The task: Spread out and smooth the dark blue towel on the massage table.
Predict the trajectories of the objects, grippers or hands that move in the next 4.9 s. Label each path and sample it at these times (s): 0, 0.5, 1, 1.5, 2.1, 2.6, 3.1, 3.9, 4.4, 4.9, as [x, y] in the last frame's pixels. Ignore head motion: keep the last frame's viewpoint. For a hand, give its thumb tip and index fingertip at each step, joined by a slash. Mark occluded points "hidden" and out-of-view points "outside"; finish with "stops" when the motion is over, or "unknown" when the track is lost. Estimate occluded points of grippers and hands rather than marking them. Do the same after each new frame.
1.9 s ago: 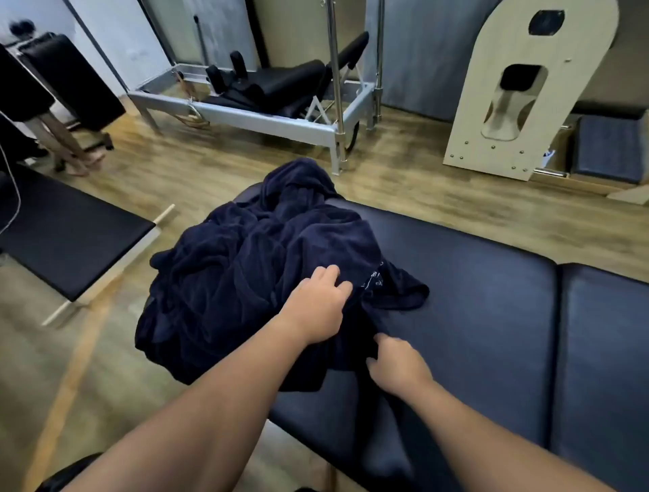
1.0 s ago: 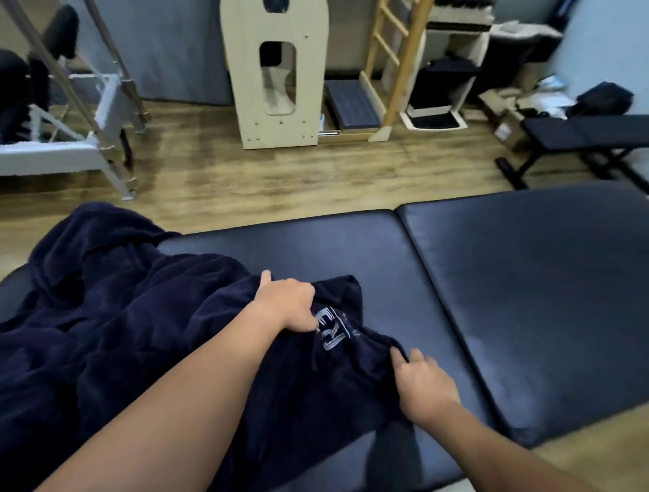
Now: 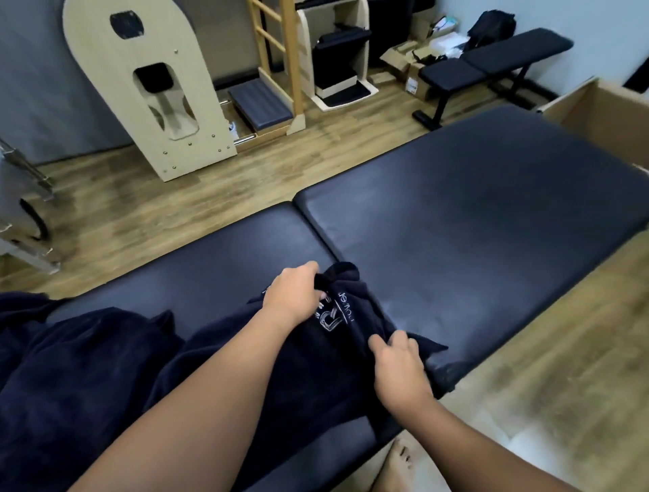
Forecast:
dark blue towel with white logo: [289, 391] [429, 345] [490, 277] [536, 235] [585, 194] [556, 208] [551, 213] [522, 215] [520, 248] [540, 247]
left hand: [321, 291]/[313, 281] [436, 227]/[433, 221] [484, 181]/[479, 178] [526, 152]/[519, 150] [575, 110]/[562, 101] [554, 188]/[542, 154] [566, 189]/[566, 157] [581, 214]/[576, 205] [569, 288]/[557, 279] [569, 275]/[572, 278]
right hand: [391, 360]/[375, 347] [535, 318]/[518, 283] [595, 256]/[572, 244] [632, 211]/[608, 201] outside [638, 195]/[637, 177] outside [621, 234]/[614, 224] [636, 267]/[627, 258] [606, 250]/[586, 245]

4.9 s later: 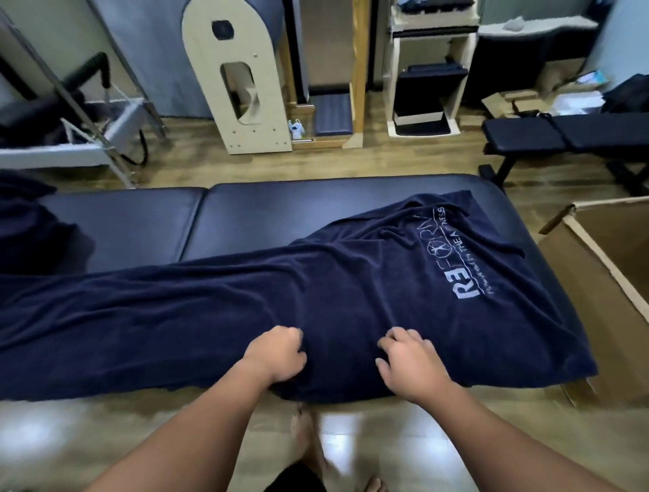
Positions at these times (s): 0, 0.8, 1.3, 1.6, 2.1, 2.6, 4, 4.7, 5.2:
dark blue towel with white logo: [294, 309] [292, 288] [289, 261] [306, 248] [322, 250] [346, 240] [365, 228] [388, 234] [395, 240]
left hand: [300, 351]/[293, 352] [301, 245]/[293, 242] [282, 199]/[278, 201] [305, 185]/[299, 155] [354, 234]/[352, 193] [381, 219]/[372, 187] [426, 249]/[440, 205] [468, 286]/[488, 253] [468, 315]/[510, 276]
right hand: [377, 356]/[379, 344] [328, 231]/[333, 229] [337, 202]/[339, 200] [338, 189]/[341, 165] [420, 195]/[422, 192] [424, 186]/[427, 174] [490, 196]/[495, 187] [531, 282]/[537, 282] [553, 303]/[568, 317]

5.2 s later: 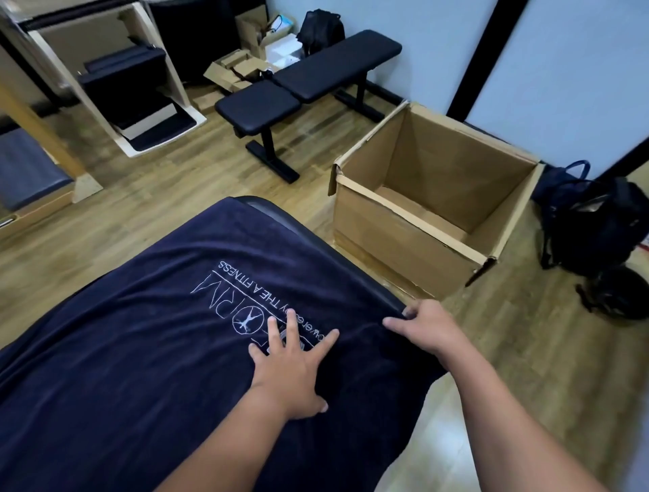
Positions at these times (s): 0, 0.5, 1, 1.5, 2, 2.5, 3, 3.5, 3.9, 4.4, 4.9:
dark blue towel with white logo: [177, 396] [181, 410] outside outside outside outside outside outside outside outside outside
left hand: [327, 404]/[335, 324] [339, 427]/[350, 345] outside outside outside outside outside outside outside outside outside
right hand: [385, 323]/[403, 326] [389, 344]/[393, 321] outside/[236, 449] outside outside outside outside outside outside outside outside

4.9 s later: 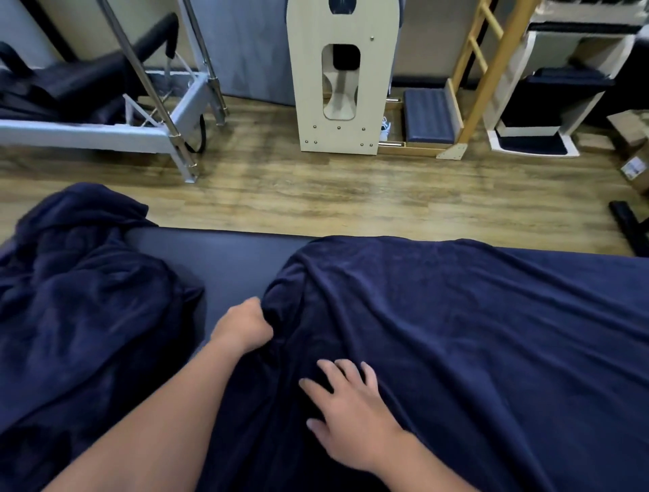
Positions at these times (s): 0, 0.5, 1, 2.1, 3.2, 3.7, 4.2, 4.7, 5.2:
dark blue towel with white logo: [446, 365] [431, 397] [403, 474] [395, 458] outside outside outside outside outside
left hand: [263, 330]/[256, 324] [225, 357]/[220, 330] [179, 455]/[182, 444] [221, 336]/[228, 289] [559, 393]/[552, 291] outside outside outside outside
right hand: [313, 439]/[311, 394] [286, 469]/[282, 410] outside outside outside outside outside outside outside

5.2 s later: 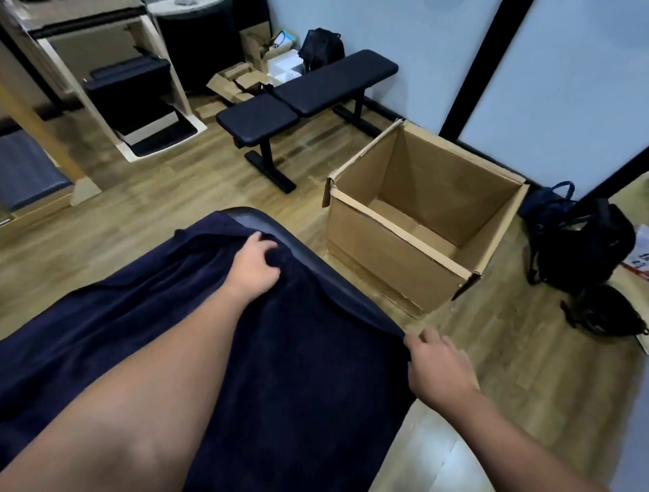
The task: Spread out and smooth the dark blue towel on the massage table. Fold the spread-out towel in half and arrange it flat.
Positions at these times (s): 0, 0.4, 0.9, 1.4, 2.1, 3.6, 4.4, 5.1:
dark blue towel with white logo: [238, 370] [232, 355] [231, 360] [215, 418] [232, 446] outside [181, 471] [149, 426]
left hand: [274, 271]/[277, 242] [323, 293]/[327, 274] [314, 302]/[330, 275] [225, 457]/[228, 441] outside outside outside outside
right hand: [419, 362]/[407, 342] [404, 341]/[404, 340] [419, 341]/[417, 347] [313, 463]/[299, 432] outside outside outside outside

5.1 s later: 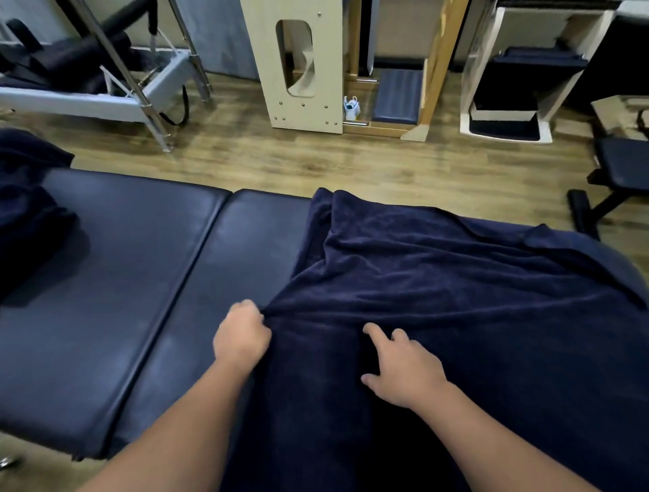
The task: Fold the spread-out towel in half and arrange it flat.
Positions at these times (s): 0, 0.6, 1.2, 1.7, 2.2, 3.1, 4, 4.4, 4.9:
dark blue towel with white logo: [446, 350] [432, 318] [420, 298] [411, 291] [428, 304] [443, 300] [448, 298] [429, 284] [414, 288]
left hand: [258, 322]/[257, 321] [314, 244]/[298, 255] [319, 205]/[324, 187] [295, 186]/[297, 188] [390, 266]/[391, 232] [461, 221]/[453, 211] [345, 202]/[347, 192] [321, 173]/[317, 175] [306, 159]/[300, 162]
right hand: [360, 376]/[366, 325] [367, 287]/[377, 290] [386, 233]/[393, 238] [396, 222]/[405, 209] [421, 244]/[430, 230] [574, 236]/[577, 233] [439, 238]/[442, 220] [377, 255]/[389, 222] [364, 254]/[386, 215]

